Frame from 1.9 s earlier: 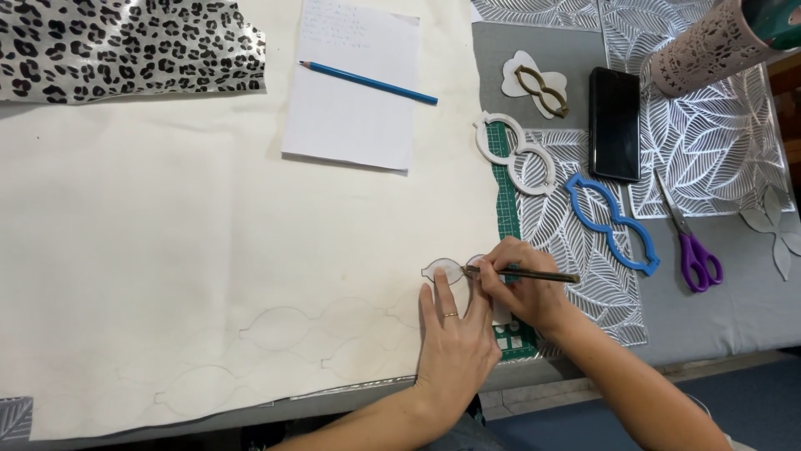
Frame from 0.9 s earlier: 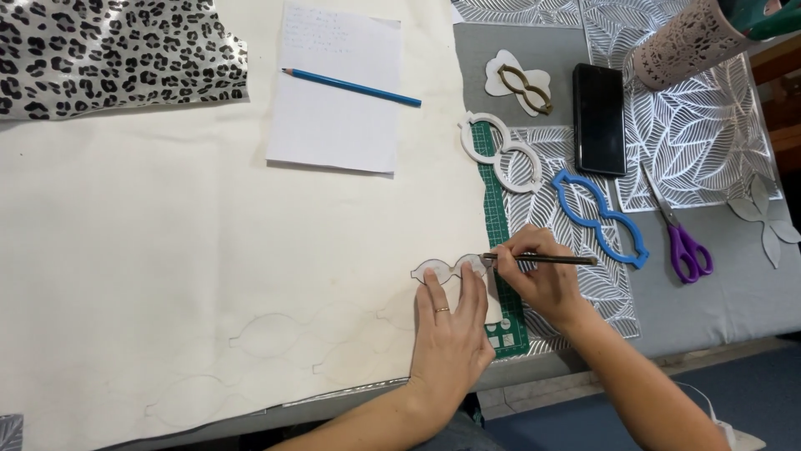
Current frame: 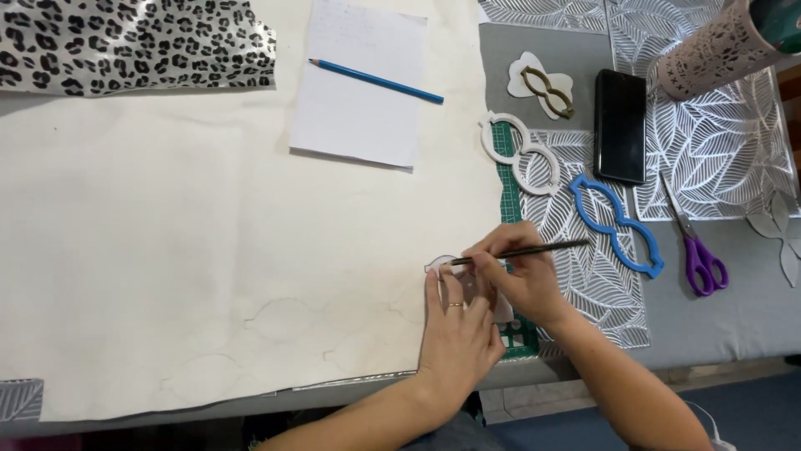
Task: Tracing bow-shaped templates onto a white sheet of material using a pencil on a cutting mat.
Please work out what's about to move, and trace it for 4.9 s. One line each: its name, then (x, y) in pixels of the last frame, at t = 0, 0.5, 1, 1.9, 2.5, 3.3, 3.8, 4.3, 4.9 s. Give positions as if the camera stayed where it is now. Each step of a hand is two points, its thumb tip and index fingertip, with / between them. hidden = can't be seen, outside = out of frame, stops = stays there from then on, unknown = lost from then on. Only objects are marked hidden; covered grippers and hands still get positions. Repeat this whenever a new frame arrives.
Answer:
dark gold pencil: (517, 252) (480, 238) (491, 227) (500, 277) (502, 282) (520, 264) (532, 270) (548, 243) (564, 246)
small paper bow template: (456, 266) (456, 268) (457, 268) (452, 270) (453, 270) (461, 272) (468, 273) (475, 272) (474, 274)
left hand: (498, 328)/(487, 277) (498, 331)/(484, 282) (498, 326)/(483, 279) (439, 274)/(470, 274) (435, 272)/(473, 273) (431, 273)/(479, 271) (429, 272)/(483, 273) (444, 262)/(482, 278) (447, 261)/(484, 276)
right hand: (481, 254)/(495, 251) (447, 249)/(462, 245) (463, 233)/(478, 229) (459, 277)/(480, 272) (461, 276)/(480, 275) (481, 270)/(497, 265) (492, 275)/(505, 271) (513, 258)/(525, 254) (526, 245)/(540, 247)

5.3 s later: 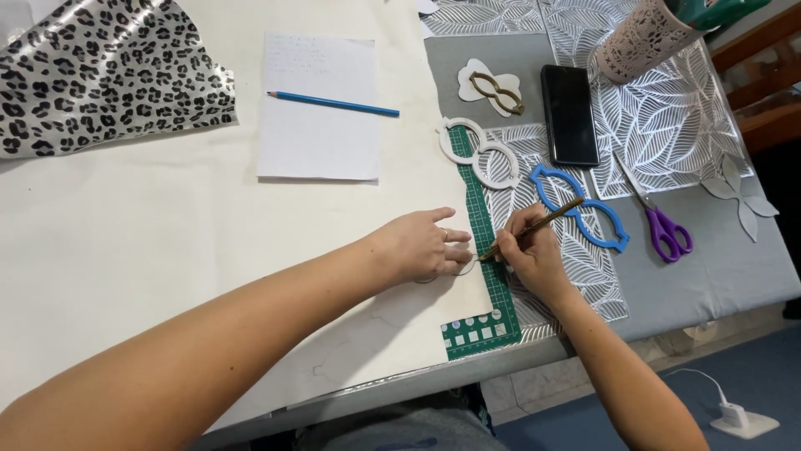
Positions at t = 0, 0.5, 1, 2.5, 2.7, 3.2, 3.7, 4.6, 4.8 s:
dark gold pencil: (531, 229) (519, 254) (488, 245) (518, 173) (520, 170) (395, 263) (465, 274) (446, 269) (443, 265)
small paper bow template: (448, 268) (440, 266) (441, 260) (573, 202) stops
white plastic bow template: (478, 153) (478, 153) (478, 153) (472, 150) (471, 149) (334, 277) (337, 274) (351, 284) (350, 280)
left hand: (422, 260)/(460, 270) (376, 250)/(398, 233) (302, 241)/(309, 238) (281, 232)/(288, 226) (282, 230)/(286, 220) (295, 263)/(292, 216) (311, 323)/(313, 241) (334, 329)/(325, 263) (331, 325)/(323, 260)
right hand: (499, 231)/(513, 233) (487, 241)/(481, 223) (457, 272)/(462, 244) (468, 180)/(498, 145) (472, 179)/(507, 144) (364, 304)/(364, 250) (425, 277)/(429, 245) (403, 275)/(401, 255) (402, 271)/(401, 251)

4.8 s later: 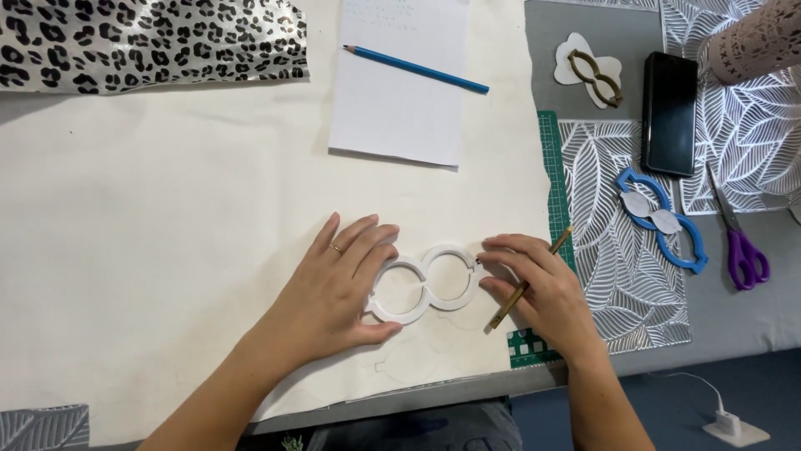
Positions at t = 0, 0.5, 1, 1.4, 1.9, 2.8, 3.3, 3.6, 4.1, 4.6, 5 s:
white plastic bow template: (424, 283) (417, 277) stops
left hand: (395, 328)/(393, 256) (388, 320)/(386, 250) (387, 315)/(386, 244) (388, 316)/(386, 243) (387, 315)/(383, 245) (393, 322)/(392, 251) (387, 313)/(385, 244) (386, 311)/(384, 243) (387, 312)/(384, 241) stops

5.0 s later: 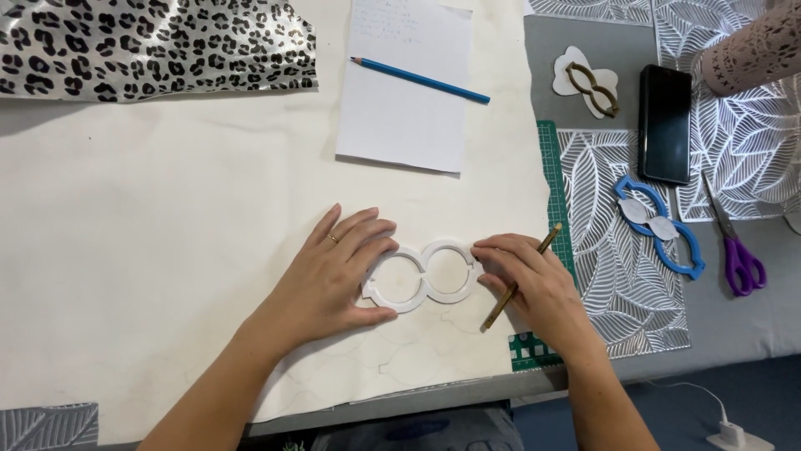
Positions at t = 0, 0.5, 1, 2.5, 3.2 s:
dark gold pencil: (521, 277) (607, 292) (660, 337) (654, 340) (518, 312)
white plastic bow template: (422, 276) (503, 256) (652, 260) (637, 254) (471, 224)
large white sheet of material: (270, 203) (270, 203) (270, 203) (270, 203) (163, 235)
left hand: (394, 317)/(392, 246) (394, 331)/(390, 241) (300, 422)/(247, 352) (332, 383)/(355, 357) outside/(191, 432)
right hand: (478, 275)/(474, 250) (562, 277)/(570, 251) (660, 300)/(663, 278) (647, 297)/(652, 275) (489, 289)/(481, 261)

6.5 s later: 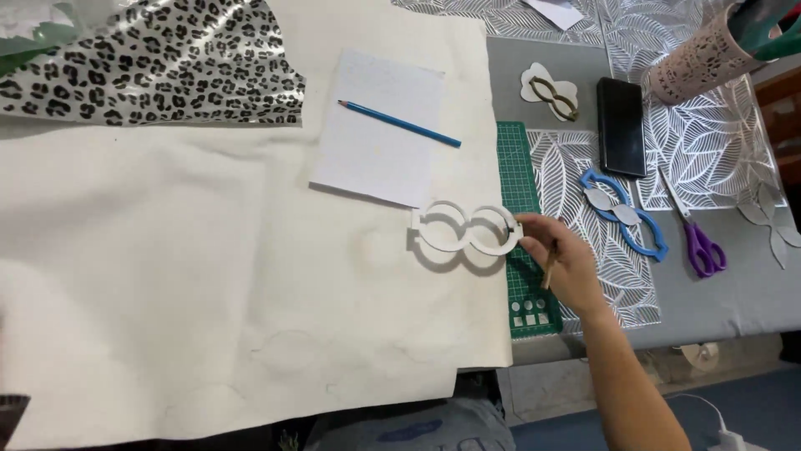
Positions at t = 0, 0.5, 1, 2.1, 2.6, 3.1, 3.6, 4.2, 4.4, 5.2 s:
dark gold pencil: (549, 266) (558, 159) (536, 161) (592, 209) (601, 209) (602, 205) stops
white plastic bow template: (467, 228) (482, 128) (467, 137) (520, 216) (527, 224) (528, 217) stops
large white sheet of material: hidden (286, 225) (312, 223) stops
shiny leopard-print sheet: (175, 69) (214, 85) (238, 100) stops
right hand: (523, 240)/(516, 219) (534, 146)/(520, 136) (519, 141)/(507, 133) (559, 216)/(553, 198) (567, 228)/(564, 209) (567, 220)/(564, 200) (566, 214)/(562, 195) stops

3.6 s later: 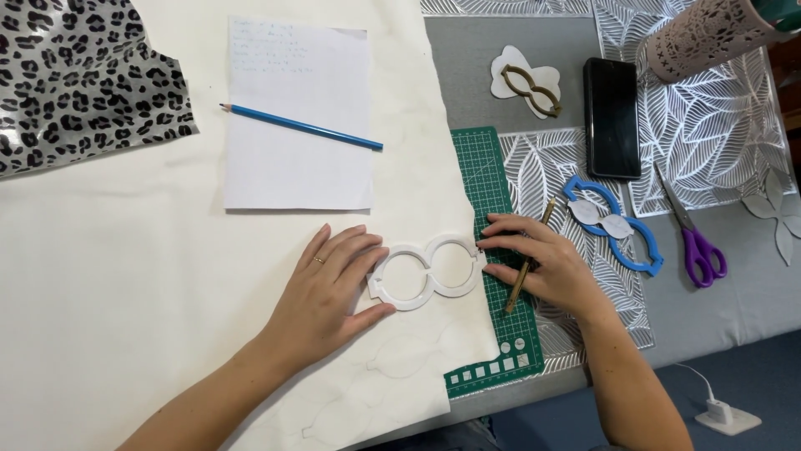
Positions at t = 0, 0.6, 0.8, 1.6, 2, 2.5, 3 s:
dark gold pencil: (531, 257) (530, 258) (529, 256) (526, 258) (580, 260) (474, 239) (441, 271)
white plastic bow template: (428, 272) (429, 270) (428, 270) (425, 270) (423, 273) (415, 279) (398, 279)
left hand: (390, 307)/(384, 251) (392, 306)/(386, 250) (391, 306)/(385, 250) (401, 309)/(395, 246) (405, 314)/(398, 250) (401, 314)/(397, 251) (400, 308)/(395, 250)
right hand: (483, 268)/(479, 242) (483, 269)/(481, 243) (483, 268)/(479, 243) (481, 269)/(476, 246) (579, 264)/(530, 218) (428, 264)/(444, 246) (389, 286)/(401, 276)

